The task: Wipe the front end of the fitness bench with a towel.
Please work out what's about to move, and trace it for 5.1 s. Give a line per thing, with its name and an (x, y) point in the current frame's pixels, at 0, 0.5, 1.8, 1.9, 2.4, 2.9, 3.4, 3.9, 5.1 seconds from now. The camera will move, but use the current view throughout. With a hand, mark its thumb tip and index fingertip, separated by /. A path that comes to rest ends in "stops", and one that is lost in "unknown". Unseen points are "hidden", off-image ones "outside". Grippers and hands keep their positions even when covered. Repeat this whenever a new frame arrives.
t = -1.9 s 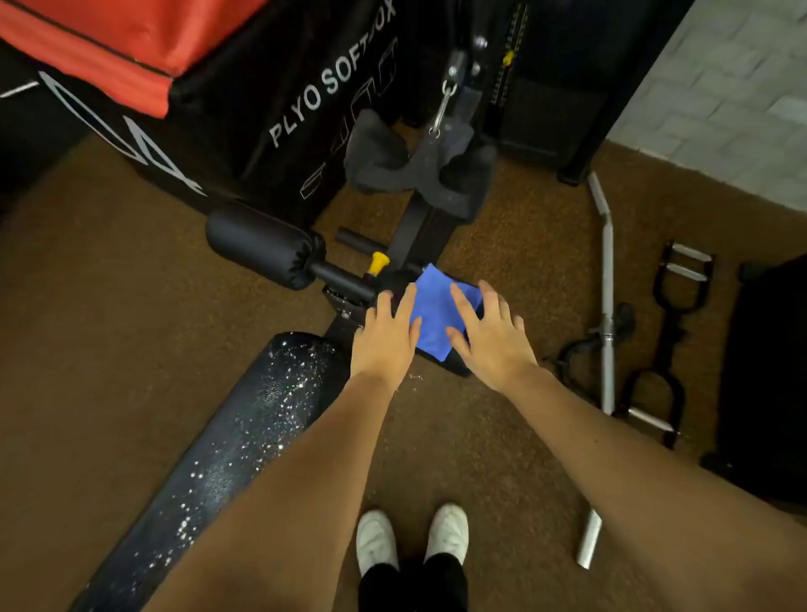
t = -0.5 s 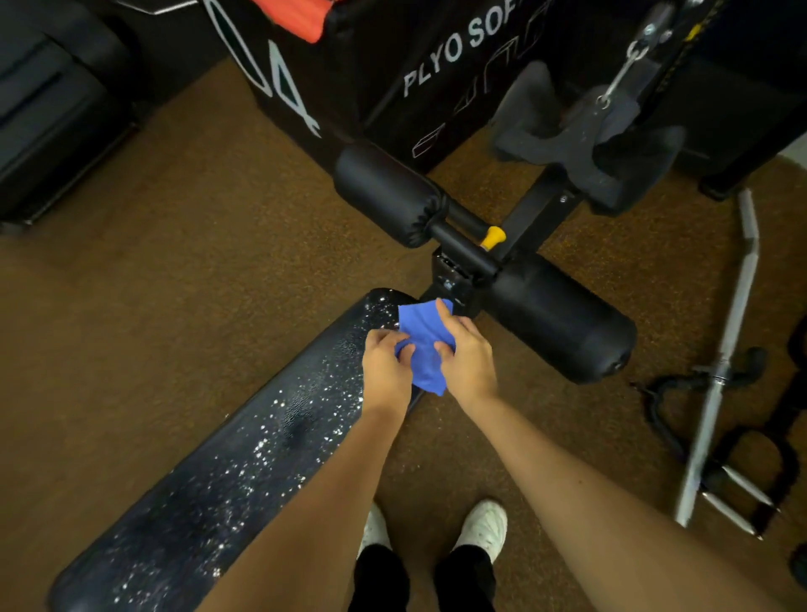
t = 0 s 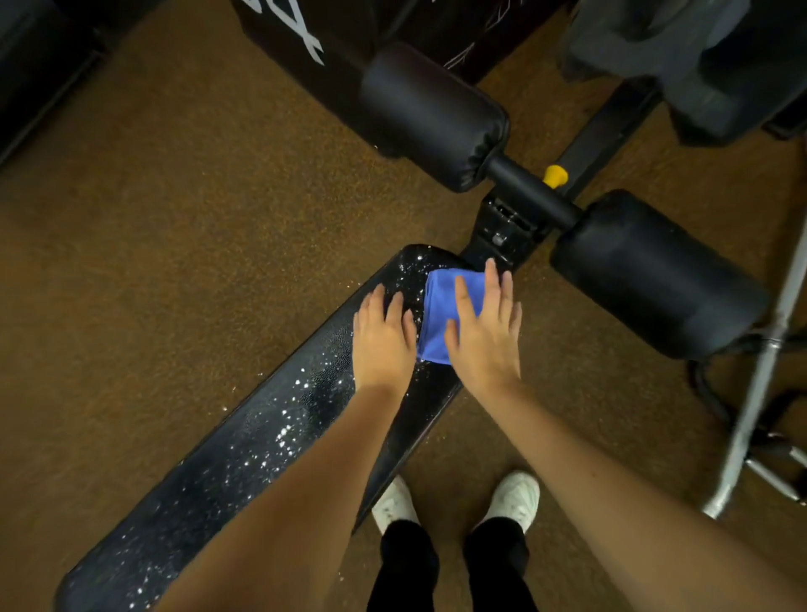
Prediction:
blue towel: (456, 315) (452, 292) (426, 271) (430, 266) (405, 271) (409, 279) (436, 286) (450, 292) (416, 270)
left hand: (407, 309)/(395, 295) (373, 305)/(366, 276) (363, 314)/(349, 288) (360, 315)/(345, 288) (345, 323)/(331, 298) (346, 323)/(331, 299) (345, 324)/(331, 300) stops
right hand: (450, 324)/(463, 276) (421, 289)/(443, 255) (417, 274)/(419, 242) (407, 262)/(415, 231) (378, 281)/(377, 254) (391, 294)/(383, 269) (436, 303)/(417, 275) (442, 300)/(435, 269) (396, 276)/(390, 243)

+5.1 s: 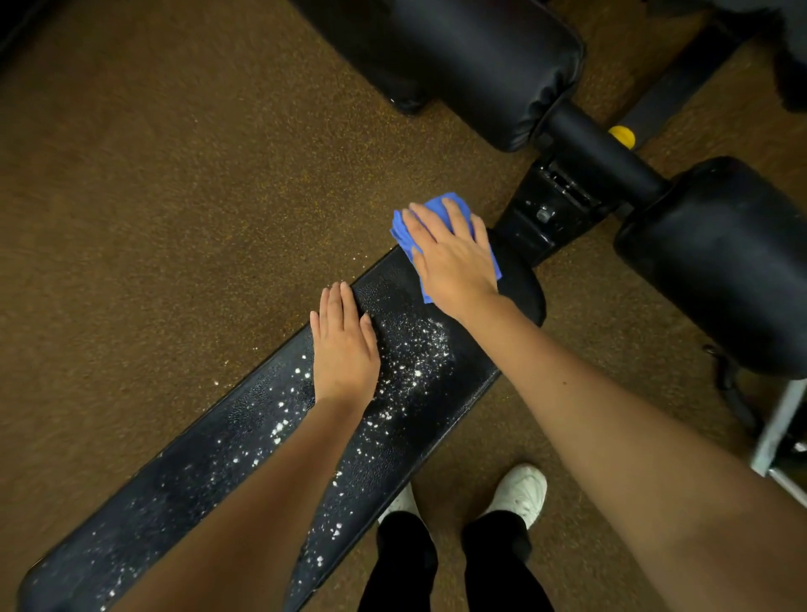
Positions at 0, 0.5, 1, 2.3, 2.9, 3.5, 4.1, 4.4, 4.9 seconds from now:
blue towel: (444, 246) (498, 272) (505, 262) (485, 256) (430, 261) (475, 256) (494, 278) (424, 253) (416, 279)
left hand: (362, 312)/(340, 280) (362, 312)/(340, 280) (364, 314)/(339, 283) (364, 313)/(339, 282) (365, 312)/(340, 282) (361, 313)/(339, 281) (360, 314)/(339, 281) (360, 315)/(340, 282) (364, 329)/(342, 295)
right hand: (419, 253)/(413, 212) (488, 278)/(518, 245) (480, 256)/(508, 219) (453, 256)/(479, 214) (434, 280)/(402, 242) (475, 284)/(449, 234) (472, 288)/(483, 235) (404, 272)/(391, 229) (426, 309)/(383, 265)

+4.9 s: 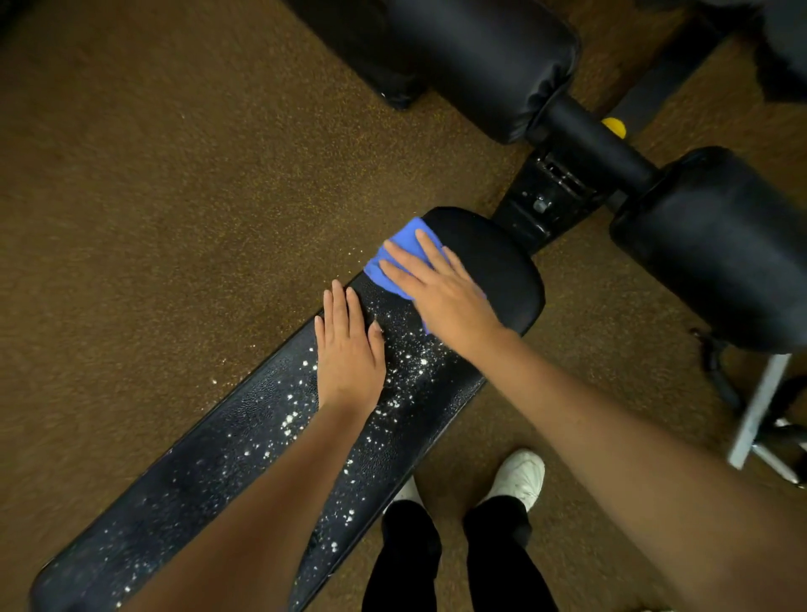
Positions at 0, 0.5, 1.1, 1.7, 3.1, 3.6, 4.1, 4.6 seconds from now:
blue towel: (419, 270) (454, 276) (482, 307) (479, 332) (477, 304) (483, 286) (438, 263) (425, 280)
left hand: (370, 319)/(346, 288) (365, 325)/(343, 290) (368, 327)/(344, 293) (371, 332)/(347, 299) stops
right hand: (429, 299)/(387, 257) (474, 307)/(432, 262) (493, 346)/(466, 293) (471, 366)/(454, 315) (475, 339)/(457, 281) (481, 317)/(466, 262) (437, 297)/(409, 252) (433, 315)/(400, 268)

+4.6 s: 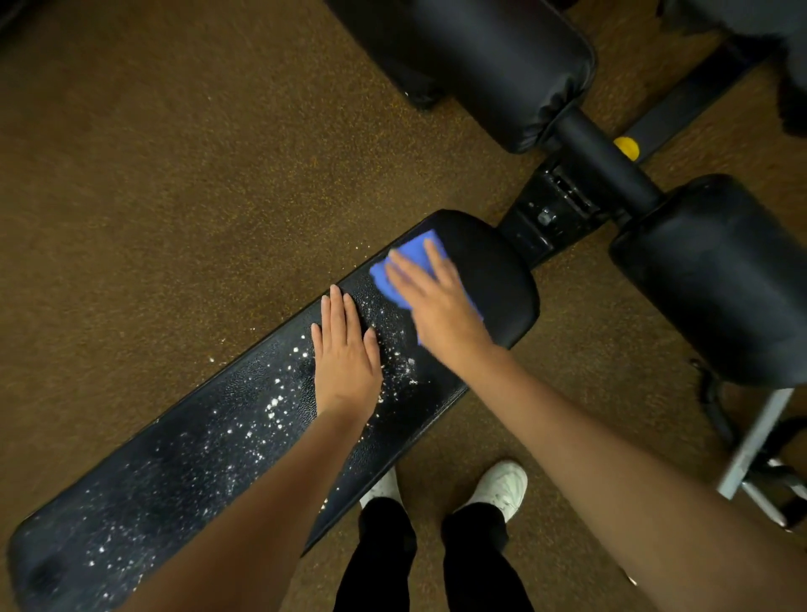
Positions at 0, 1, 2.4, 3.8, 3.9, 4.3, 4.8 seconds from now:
blue towel: (422, 280) (459, 252) (496, 327) (456, 301) (433, 311) (441, 282) (445, 273)
left hand: (368, 327)/(343, 294) (365, 327)/(344, 293) (365, 331)/(344, 297) (362, 339)/(343, 302) (364, 338)/(344, 302) (363, 338)/(343, 301) (356, 341)/(339, 304)
right hand: (426, 315)/(398, 266) (453, 282)/(447, 216) (467, 349)/(498, 294) (440, 315)/(444, 261) (422, 337)/(417, 280) (417, 294)/(432, 240) (422, 289)/(433, 233)

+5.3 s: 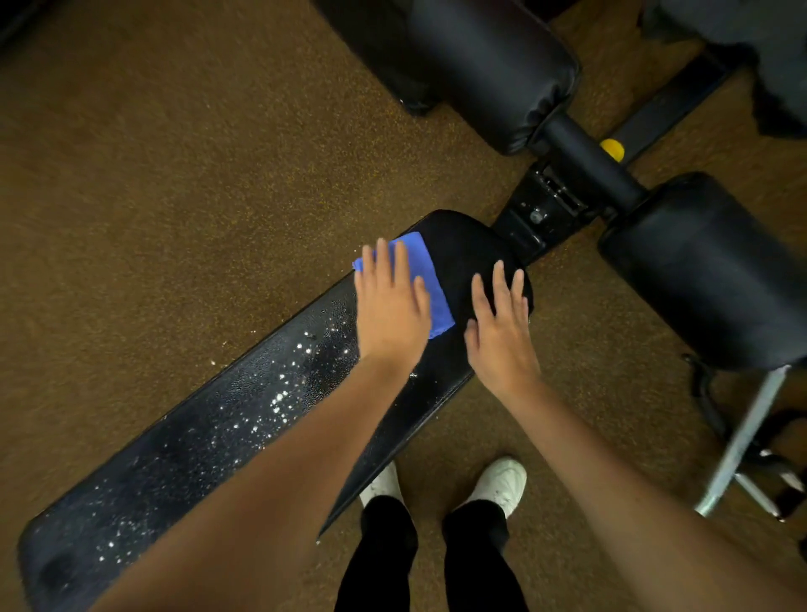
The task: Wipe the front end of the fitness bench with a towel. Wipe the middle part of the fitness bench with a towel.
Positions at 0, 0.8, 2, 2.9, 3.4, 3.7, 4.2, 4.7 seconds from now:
blue towel: (405, 288) (370, 299) (351, 301) (357, 315) (369, 342) (412, 380) (423, 377) (381, 400)
left hand: (413, 276)/(392, 240) (402, 282)/(380, 250) (374, 283)/(352, 254) (379, 300)/(369, 262) (391, 331)/(383, 295) (437, 372)/(424, 335) (446, 358)/(424, 329) (399, 375)/(374, 349)
right hand: (472, 320)/(479, 273) (451, 322)/(477, 273) stops

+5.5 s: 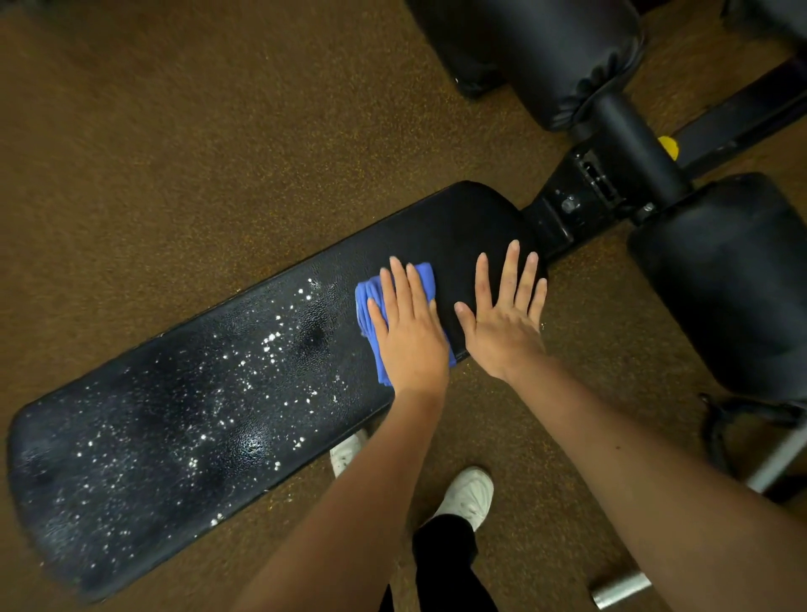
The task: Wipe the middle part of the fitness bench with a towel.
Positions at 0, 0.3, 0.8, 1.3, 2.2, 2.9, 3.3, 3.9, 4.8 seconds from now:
blue towel: (403, 321) (395, 295) (366, 285) (374, 261) (403, 282) (408, 317) (402, 336) (408, 265) (382, 270)
left hand: (425, 303)/(404, 272) (418, 274)/(401, 243) (381, 250)/(355, 226) (393, 235)/(375, 208) (432, 287)/(437, 253) (439, 318)/(436, 284) (434, 337)/(436, 300) (435, 260)/(441, 219) (405, 250)/(393, 216)

